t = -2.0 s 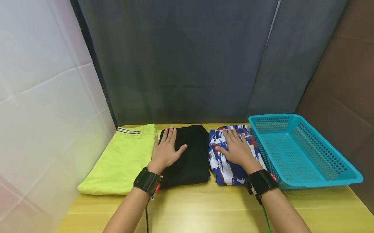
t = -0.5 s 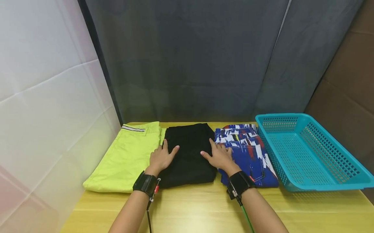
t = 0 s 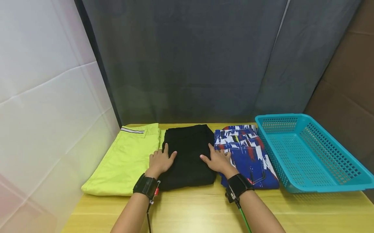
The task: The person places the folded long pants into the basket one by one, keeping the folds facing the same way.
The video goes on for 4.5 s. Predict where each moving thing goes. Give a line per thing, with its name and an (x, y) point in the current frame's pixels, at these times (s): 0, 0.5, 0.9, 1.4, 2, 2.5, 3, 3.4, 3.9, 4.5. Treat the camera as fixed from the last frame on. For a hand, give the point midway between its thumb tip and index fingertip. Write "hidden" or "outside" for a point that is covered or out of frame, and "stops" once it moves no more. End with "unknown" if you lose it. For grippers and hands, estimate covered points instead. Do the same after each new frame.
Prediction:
folded black pants: (188, 157) (188, 157) (188, 157) (190, 157) (191, 156) (191, 154) (192, 153) (196, 151) (204, 151) (223, 146)
left hand: (164, 147) (166, 149) (166, 149) (166, 148) (165, 148) (163, 147) (164, 144) (168, 142) (176, 142) (191, 137)
right hand: (197, 148) (196, 149) (196, 149) (198, 148) (200, 146) (201, 144) (204, 141) (208, 139) (217, 138) (234, 133)

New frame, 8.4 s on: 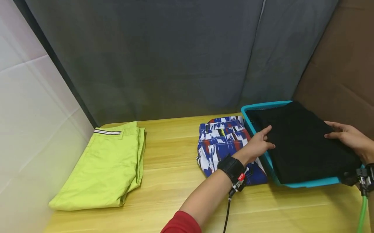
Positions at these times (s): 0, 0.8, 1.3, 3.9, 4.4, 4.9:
folded black pants: (302, 142) (301, 142) (299, 145) (289, 146) (294, 148) (294, 148)
left hand: (265, 135) (269, 142) (269, 146) (284, 178) (251, 154) (216, 149)
right hand: (312, 126) (309, 126) (307, 128) (305, 163) (272, 148) (239, 152)

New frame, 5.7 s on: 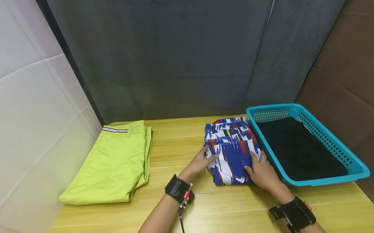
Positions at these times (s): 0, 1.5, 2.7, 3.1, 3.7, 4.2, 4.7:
folded blue, white and red patterned pants: (232, 151) (231, 155) (230, 153) (231, 150) (235, 147) (253, 138) (280, 134)
left hand: (203, 149) (210, 153) (208, 152) (209, 149) (212, 144) (228, 136) (253, 132)
right hand: (240, 158) (243, 154) (242, 149) (244, 146) (250, 139) (268, 129) (295, 126)

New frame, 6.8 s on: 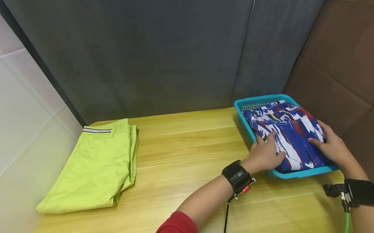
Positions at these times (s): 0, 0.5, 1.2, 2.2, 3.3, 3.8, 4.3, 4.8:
left hand: (271, 139) (271, 144) (279, 151) (274, 150) (153, 123) (112, 127) (88, 132) (78, 147)
right hand: (305, 128) (286, 138) (283, 142) (284, 142) (220, 132) (175, 144) (154, 152) (139, 165)

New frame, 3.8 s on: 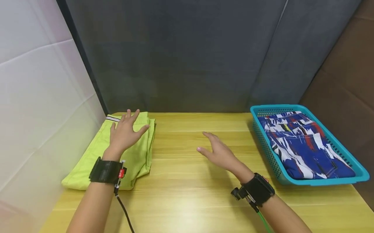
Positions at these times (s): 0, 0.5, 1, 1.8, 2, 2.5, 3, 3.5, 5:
folded lime green pants: (116, 152) (116, 152) (116, 152) (116, 152) (116, 152) (118, 152) (120, 155) (120, 155) (124, 155)
left hand: (137, 118) (115, 120) (104, 133) (89, 153) (87, 157) (85, 162) (89, 167) (92, 169) (96, 162)
right hand: (193, 139) (172, 145) (156, 155) (142, 160) (140, 159) (141, 158) (144, 157) (136, 159) (139, 155)

